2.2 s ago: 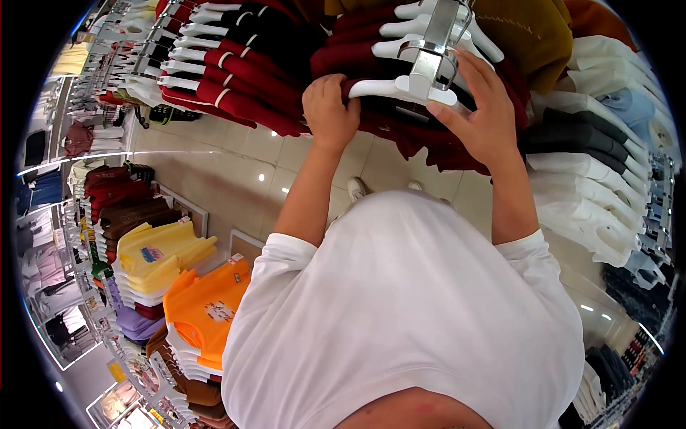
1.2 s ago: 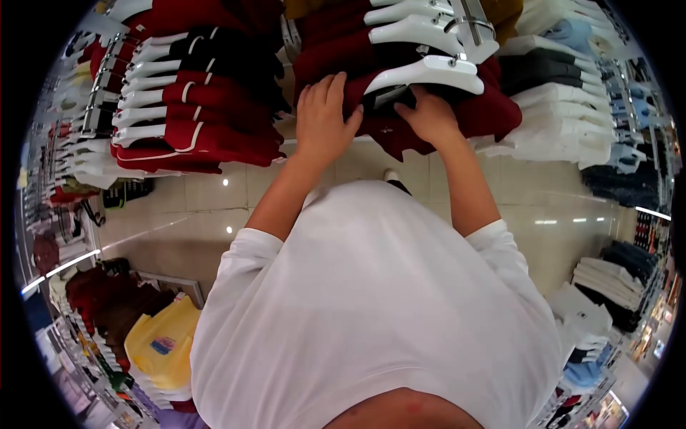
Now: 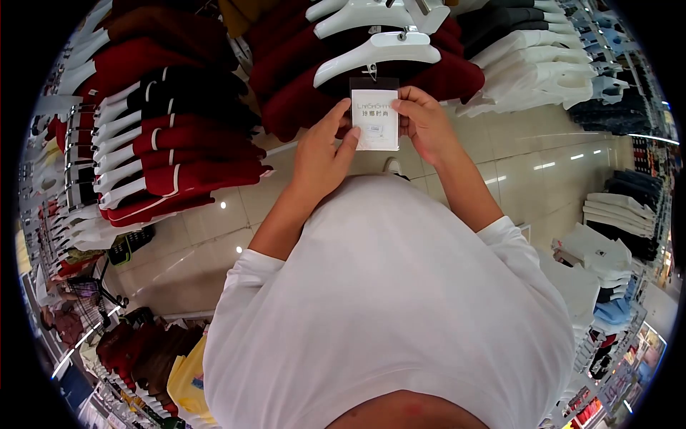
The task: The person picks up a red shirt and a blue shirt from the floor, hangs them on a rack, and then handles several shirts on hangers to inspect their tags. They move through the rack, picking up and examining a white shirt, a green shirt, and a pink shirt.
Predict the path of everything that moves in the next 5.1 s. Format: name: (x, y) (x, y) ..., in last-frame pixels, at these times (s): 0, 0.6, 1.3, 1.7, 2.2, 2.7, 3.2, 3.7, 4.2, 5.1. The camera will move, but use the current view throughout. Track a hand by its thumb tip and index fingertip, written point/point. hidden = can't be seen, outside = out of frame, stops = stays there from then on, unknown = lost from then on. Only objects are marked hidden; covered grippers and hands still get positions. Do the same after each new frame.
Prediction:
white tag in plastic sleeve: (375, 117) (374, 123) (371, 129) (368, 130) (368, 129) (364, 125) (360, 122) (349, 122) (358, 132) (386, 80)
left hand: (357, 132)/(346, 103) (350, 141)/(347, 107) (368, 156)/(349, 119) (378, 169)/(349, 117) (372, 166)/(358, 122) (360, 161)/(361, 131) (362, 159)/(344, 117) (340, 134)/(354, 124) (347, 142)/(357, 133) (359, 104)/(364, 84)
right hand: (394, 100)/(390, 102) (391, 104)/(382, 107) (393, 107)/(383, 113) (392, 110)/(380, 115) (395, 112)/(380, 115) (393, 108)/(379, 109) (383, 110)/(368, 113) (384, 120)/(376, 116) (382, 127)/(379, 134) (400, 108)/(397, 88)

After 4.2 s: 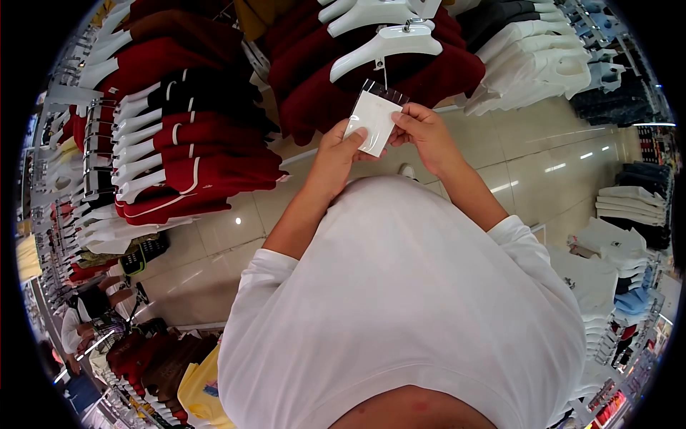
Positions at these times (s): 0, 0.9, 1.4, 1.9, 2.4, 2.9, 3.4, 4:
burgundy shirt on white hanger: (370, 79) (370, 79) (388, 86) (396, 90) (386, 109) (382, 109) (390, 101) (391, 101)
white tag in plastic sleeve: (373, 120) (396, 71) (381, 82) hidden hidden hidden hidden hidden
white tag in plastic sleeve: hidden hidden hidden hidden hidden (372, 47) (442, 37) (438, 40)
left hand: (364, 129)/(372, 122) (373, 92)/(376, 73) (379, 96)/(358, 83) (370, 97)/(354, 92) (368, 102)/(353, 102) (364, 107)/(348, 101) (376, 104)/(359, 94) (378, 104)/(360, 94)
right hand: (396, 114)/(393, 122) (410, 97)/(406, 80) (437, 93)/(426, 83) (457, 62)/(446, 61) (383, 49)/(376, 42) (385, 42)/(384, 45) (439, 19)/(432, 20) (441, 27)/(425, 21)

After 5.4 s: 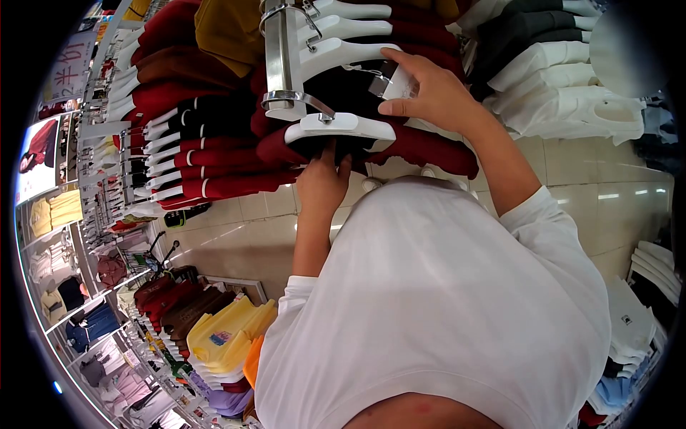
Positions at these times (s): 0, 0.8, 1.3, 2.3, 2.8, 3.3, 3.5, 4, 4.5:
white tag in plastic sleeve: (397, 83) (400, 82) (400, 79) (393, 88) (362, 81) (350, 82) (355, 84) (361, 82) hidden
right hand: (382, 110)/(389, 55) (391, 98)/(392, 53) (387, 101)/(396, 53) (401, 68)/(395, 62) (387, 76)/(384, 70) (372, 78)/(369, 70) (377, 79)/(376, 74) (383, 81)/(380, 74) (381, 92)/(381, 81)

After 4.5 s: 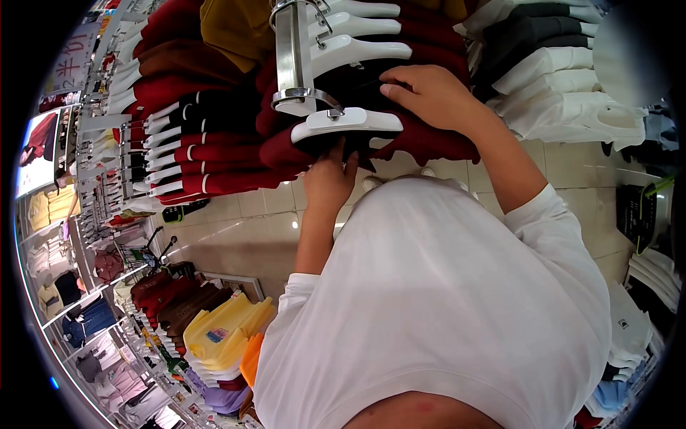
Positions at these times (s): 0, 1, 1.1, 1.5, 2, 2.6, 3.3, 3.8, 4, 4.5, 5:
burgundy shirt on white hanger: (369, 140) (372, 134) (374, 133) (380, 131) (376, 134) (370, 146) (360, 142) (344, 154) stops
left hand: (354, 155)/(341, 138) (369, 154)/(361, 134) (371, 152)/(362, 133) (376, 152)/(366, 132) (367, 152)/(365, 140) (369, 161)/(362, 145) (330, 216)/(325, 202) (303, 239)/(299, 227) (294, 249)/(290, 237) (286, 266)/(281, 255) (278, 265)/(273, 255)
right hand: (388, 90)/(388, 79) (413, 123)/(409, 96) (418, 124)/(415, 97) (428, 126)/(424, 97) (438, 133)/(434, 102) (446, 131)/(445, 94) (445, 131)/(445, 126) (367, 158)/(370, 155) (347, 145)/(347, 143) (342, 160)/(338, 166) (228, 200)/(229, 193)

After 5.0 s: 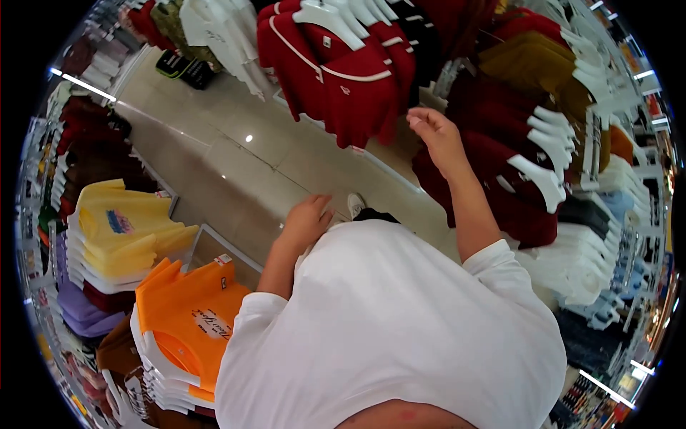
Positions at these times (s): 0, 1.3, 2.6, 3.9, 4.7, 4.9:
red shirt with white piping on hanger: (334, 84) (310, 68) (160, 148) (171, 47) (171, 42) (180, 33)
white printed shirt on hanger: (223, 45) (223, 45) (223, 45) (210, 32) (237, 95) (237, 113)
left hand: (331, 211)/(329, 197) (303, 147)/(298, 140) (160, 138)/(170, 133) (148, 42)/(166, 35) (160, 20)/(170, 19) (172, 4)/(179, 4)
right hand: (415, 119)/(409, 113) (307, 25)/(305, 17) (150, 136)/(151, 130) (190, 3)/(202, 1) (193, 52)/(205, 56) (193, 70)/(202, 78)

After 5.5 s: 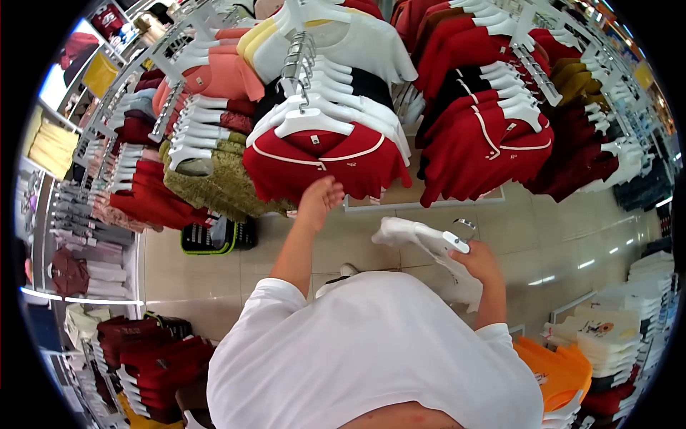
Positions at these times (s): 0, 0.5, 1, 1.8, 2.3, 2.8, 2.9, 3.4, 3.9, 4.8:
white printed shirt on hanger: (434, 252) (391, 263) (347, 276) (201, 299) (179, 301) (167, 235) (168, 221) (188, 186) (183, 188) (173, 187)
olive green lace shirt on hanger: (214, 191) (214, 191) (214, 191) (214, 191) (214, 191) (214, 191) (214, 191) (212, 180) (192, 180) (135, 263)
left hand: (327, 180)/(334, 179) (323, 289)/(321, 294) (318, 300)/(316, 299) (259, 329)/(264, 330) (221, 300)/(228, 297) (184, 256)/(190, 251) (178, 235)/(186, 232) (172, 165)/(185, 158) (156, 171)/(172, 158) (118, 265)/(119, 254)
right hand: (452, 253)/(460, 251) (407, 259)/(409, 248) (363, 265)/(368, 255) (210, 276)/(219, 277) (181, 277)/(192, 278) (175, 217)/(186, 218) (177, 205)/(187, 206) (196, 178)/(208, 180) (193, 171)/(204, 170) (175, 159)/(186, 159)

